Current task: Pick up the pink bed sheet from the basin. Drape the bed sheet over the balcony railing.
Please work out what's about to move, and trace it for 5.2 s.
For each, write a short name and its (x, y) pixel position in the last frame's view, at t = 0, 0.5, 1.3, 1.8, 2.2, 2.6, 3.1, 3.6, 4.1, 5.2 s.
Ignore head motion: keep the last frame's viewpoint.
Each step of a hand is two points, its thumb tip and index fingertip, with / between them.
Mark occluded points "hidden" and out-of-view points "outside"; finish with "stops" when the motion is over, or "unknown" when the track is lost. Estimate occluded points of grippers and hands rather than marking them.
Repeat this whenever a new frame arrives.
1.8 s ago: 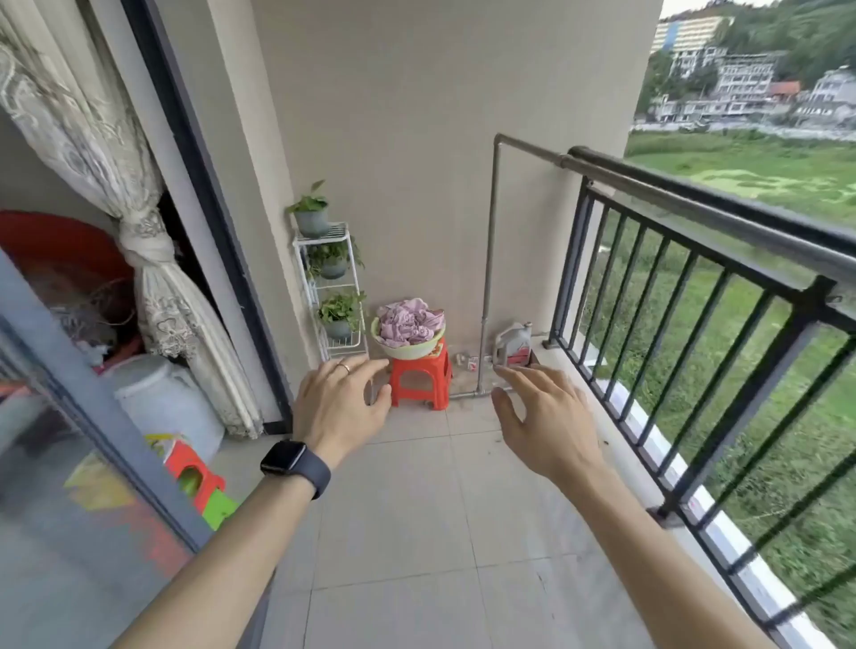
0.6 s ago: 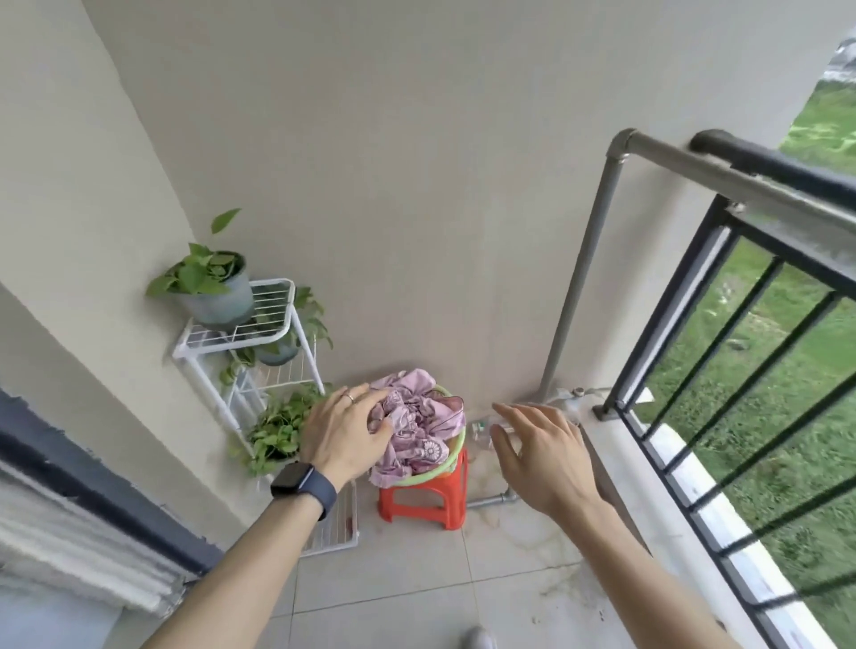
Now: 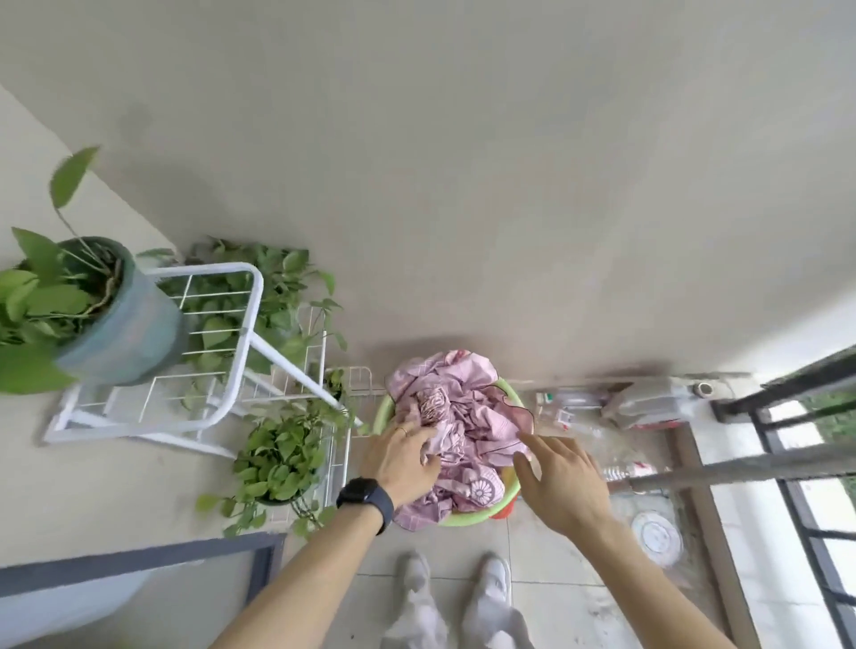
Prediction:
pink floral bed sheet: (455, 428) (458, 418) (425, 390) (457, 217) (618, 255) (647, 254) (652, 253) (563, 189) (585, 90) outside
left hand: (440, 457)/(439, 437) (449, 446)/(440, 393) (442, 292)/(454, 277) outside (608, 51)/outside outside (609, 12)/outside outside outside unknown
right hand: (518, 453)/(517, 430) (476, 444)/(484, 406) (488, 385)/(475, 353) (530, 126)/outside unknown

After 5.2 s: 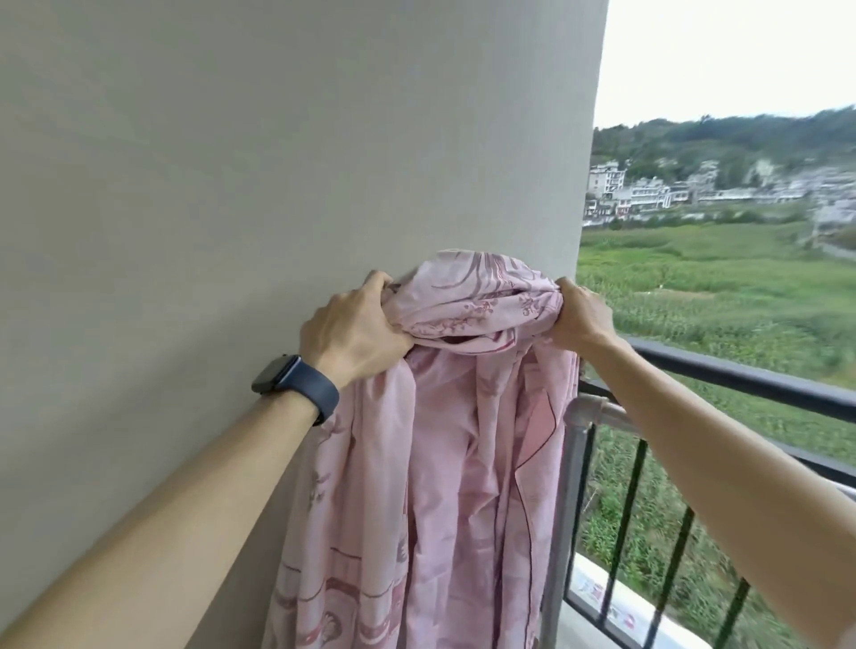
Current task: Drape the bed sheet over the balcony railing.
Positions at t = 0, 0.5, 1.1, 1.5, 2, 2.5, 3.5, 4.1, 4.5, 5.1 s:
pink floral bed sheet: (435, 462) (721, 527) outside outside outside outside outside outside outside (786, 485)
left hand: (403, 327)/(396, 289) (773, 350)/(764, 282) outside outside outside outside outside outside (660, 416)/(637, 391) (596, 374)/(588, 381)
right hand: (546, 323)/(555, 299) outside outside outside unknown

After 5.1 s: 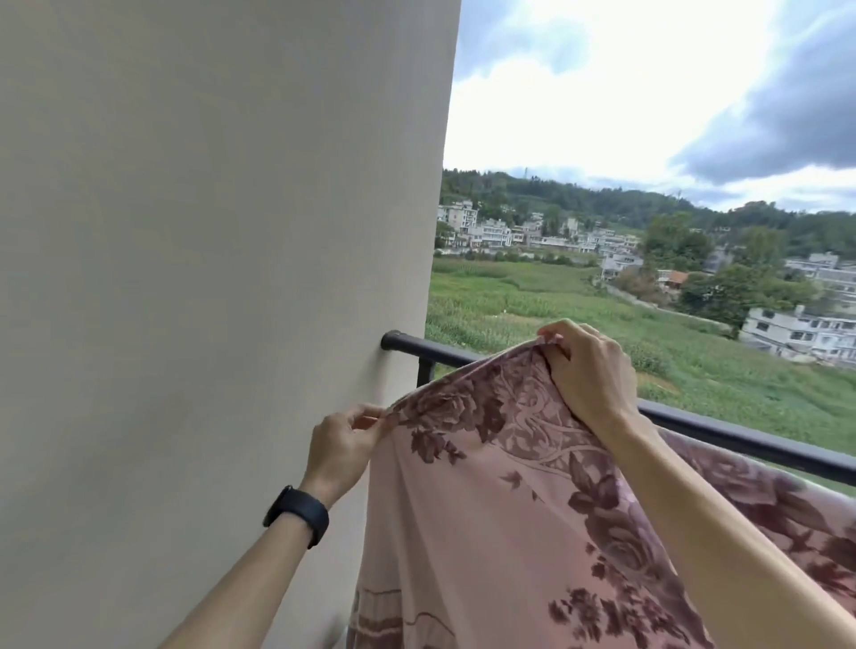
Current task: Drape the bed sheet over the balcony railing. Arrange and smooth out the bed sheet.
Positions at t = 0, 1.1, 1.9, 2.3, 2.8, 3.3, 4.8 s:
pink floral bed sheet: (562, 522) outside outside outside (508, 505) (483, 508) (443, 550)
left hand: (399, 414)/(393, 422) (438, 382)/(440, 376) (556, 516)/(546, 467) (435, 457)/(394, 410) (340, 410)/(316, 407) (351, 410)/(352, 416) (270, 353)/(276, 351)
right hand: (544, 340)/(539, 329) outside outside (639, 528)/(665, 480) (400, 422)/(418, 384) (494, 421)/(505, 394) (351, 389)/(366, 383)

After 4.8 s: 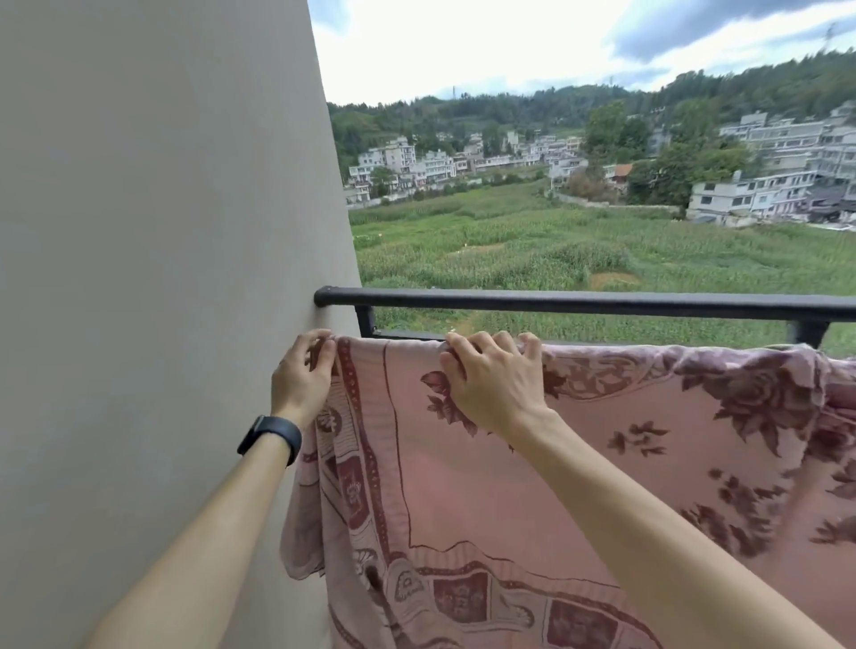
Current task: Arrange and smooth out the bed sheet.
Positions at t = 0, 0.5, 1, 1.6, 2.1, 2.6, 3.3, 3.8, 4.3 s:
pink floral bed sheet: (602, 488) (553, 498) (519, 524) (440, 538) (540, 549) (506, 529) (484, 560) (480, 585) (486, 576)
left hand: (333, 340)/(334, 336) (390, 313)/(393, 316) (377, 350)/(385, 335) (258, 361)/(270, 368) (464, 359)/(464, 367) (275, 397)/(273, 375) (344, 403)/(348, 382) (278, 428)/(266, 424) (343, 501)/(337, 509)
right hand: (448, 354)/(453, 345) (563, 354)/(589, 383) (573, 378)/(583, 385) (378, 386)/(405, 396) (582, 391)/(602, 415) (420, 405)/(429, 383) (462, 405)/(492, 394) (339, 423)/(364, 372) (399, 422)/(392, 409)

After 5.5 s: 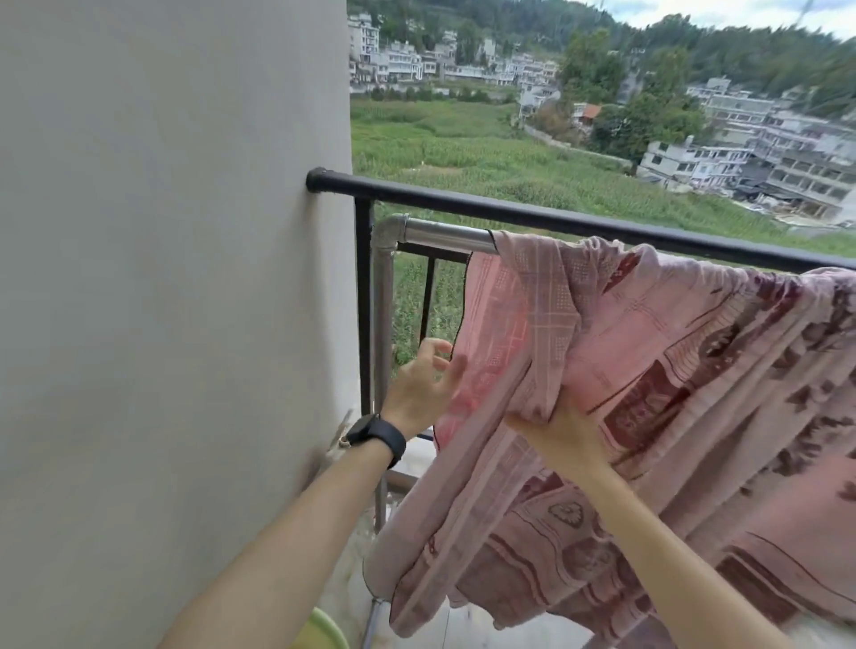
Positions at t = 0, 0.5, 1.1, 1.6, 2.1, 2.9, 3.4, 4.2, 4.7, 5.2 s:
pink floral bed sheet: (642, 435) (623, 427) (618, 435) (609, 468) (568, 425) (565, 437) (563, 437) (548, 432) (531, 422) (486, 395)
left hand: (469, 356)/(454, 351) (356, 335)/(355, 356) (394, 336)/(389, 334) (396, 267)/(386, 278) (331, 280)/(332, 287) (318, 259)/(303, 262) (335, 208)/(336, 206) (288, 232)/(291, 246) (344, 392)/(344, 376) (248, 344)/(249, 358)
right hand: (512, 415)/(538, 415) (683, 434)/(703, 422) (453, 542)/(457, 515) (475, 370)/(474, 331) (523, 286)/(523, 256) (506, 281)/(524, 242) (483, 267)/(492, 235) (498, 296)/(518, 253) (399, 265)/(431, 231) (314, 220)/(344, 204)

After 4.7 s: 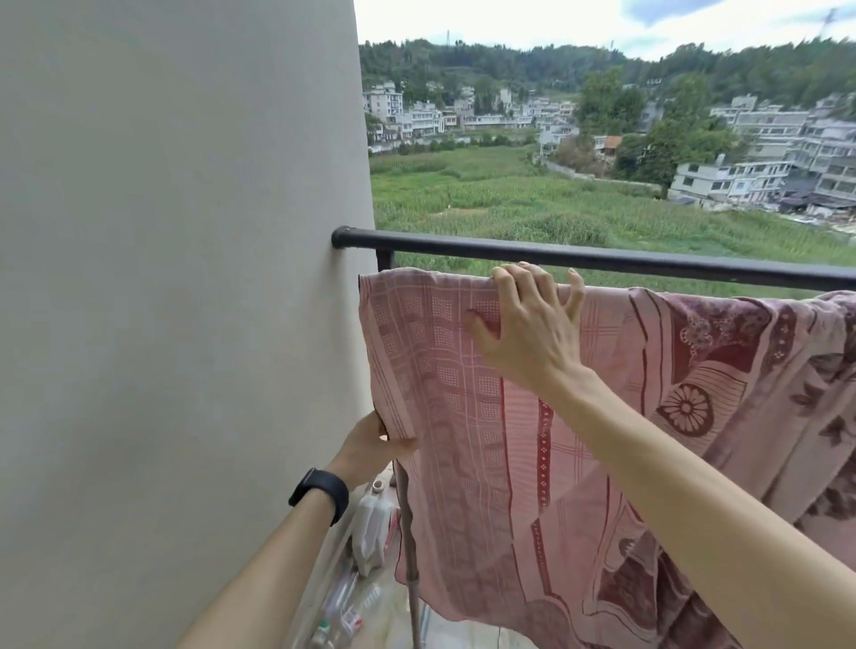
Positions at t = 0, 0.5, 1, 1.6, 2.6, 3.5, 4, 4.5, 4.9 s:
pink floral bed sheet: (622, 468) (568, 441) (601, 403) (646, 397) (598, 436) (592, 429) (561, 440) (529, 441) (556, 460)
left hand: (417, 442)/(416, 426) (324, 399)/(325, 412) (404, 401)/(402, 384) (447, 246)/(442, 253) (336, 271)/(335, 275) (427, 309)/(427, 309) (498, 335)/(482, 322) (499, 337)/(497, 311) (518, 339)/(522, 310)
right hand: (471, 315)/(497, 280) (388, 279)/(411, 261) (484, 271)/(504, 236) (545, 276)/(557, 264) (544, 317)/(539, 292) (641, 347)/(646, 316) (650, 358)/(642, 335) (608, 330)/(613, 309) (747, 385)/(766, 348)

